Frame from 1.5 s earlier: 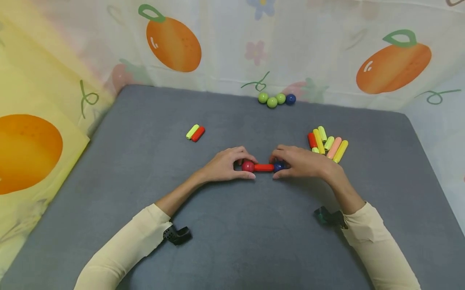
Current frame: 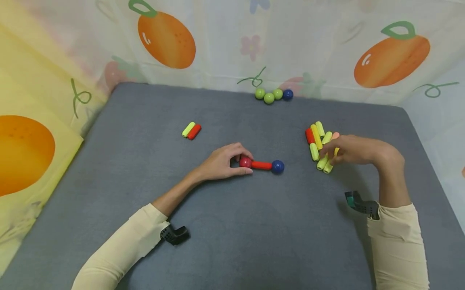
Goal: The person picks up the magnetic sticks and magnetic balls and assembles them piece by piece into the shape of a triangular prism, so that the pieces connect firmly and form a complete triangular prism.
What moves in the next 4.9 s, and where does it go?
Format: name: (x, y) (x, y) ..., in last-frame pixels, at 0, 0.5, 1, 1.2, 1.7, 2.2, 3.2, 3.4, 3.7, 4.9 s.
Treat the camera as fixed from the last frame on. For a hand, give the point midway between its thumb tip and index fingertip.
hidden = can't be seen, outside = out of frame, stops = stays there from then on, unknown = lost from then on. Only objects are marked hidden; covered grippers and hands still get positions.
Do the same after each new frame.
blue magnetic ball: (288, 94) (288, 94) (288, 94) (288, 94) (288, 94) (288, 94) (288, 94) (288, 94) (288, 94) (277, 132)
short lime magnetic stick: (329, 166) (331, 166) (331, 165) (330, 165) (332, 164) (325, 156) (278, 152) stops
right hand: (319, 163) (325, 166) (324, 169) (326, 168) (326, 166) (320, 159) (272, 151) (272, 150) (281, 137) (265, 139)

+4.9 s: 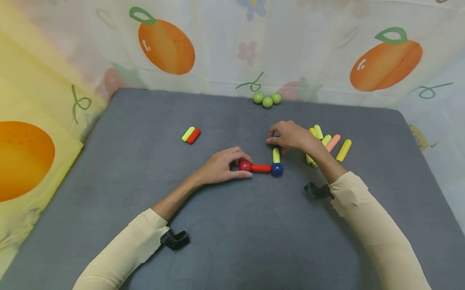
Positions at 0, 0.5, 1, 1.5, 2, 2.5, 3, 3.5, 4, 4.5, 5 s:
blue magnetic ball: (275, 135) (276, 140) (277, 143) (279, 143) (276, 143) (276, 143) (276, 142) (275, 142) (265, 144) (259, 146) (259, 146)
short lime magnetic stick: (276, 155) (276, 155) (276, 155) (276, 155) (276, 155) (276, 155) (276, 155) (276, 155) (270, 155) stops
short red magnetic stick: (194, 136) (194, 136) (194, 136) (194, 136) (194, 136) (211, 138) (229, 141) (250, 153) (251, 154) stops
left hand: (247, 170) (247, 169) (247, 170) (247, 169) (242, 163) (200, 138) (226, 142) (246, 153) (247, 154) (247, 156) (240, 173)
right hand: (264, 142) (265, 145) (266, 144) (269, 147) (266, 149) (266, 149) (266, 150) (266, 148) (262, 151) (259, 154) (288, 132)

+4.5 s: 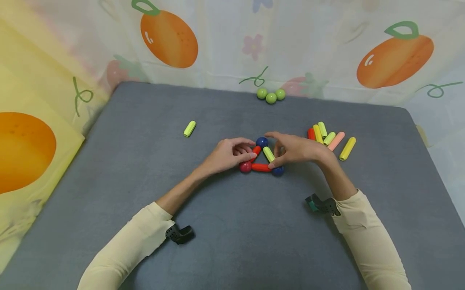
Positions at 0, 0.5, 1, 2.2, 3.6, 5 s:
blue magnetic ball: (278, 171) (279, 169) (279, 162) stops
short lime magnetic stick: (312, 155) (312, 155) (313, 152) (306, 136) (248, 152) (249, 152)
short red magnetic stick: (311, 134) (311, 134) (311, 134) (311, 134) (311, 134) (296, 141)
left hand: (250, 153) (242, 170) (243, 164) (244, 163) (239, 164) (244, 162)
right hand: (261, 151) (292, 129) (310, 152) (297, 140) (239, 155) (291, 144)

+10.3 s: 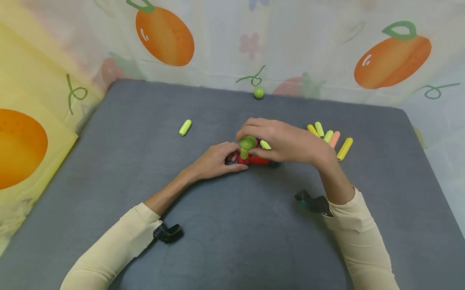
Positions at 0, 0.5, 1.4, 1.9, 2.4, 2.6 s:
right hand: (242, 149) (253, 143) (319, 158) (323, 144) unknown

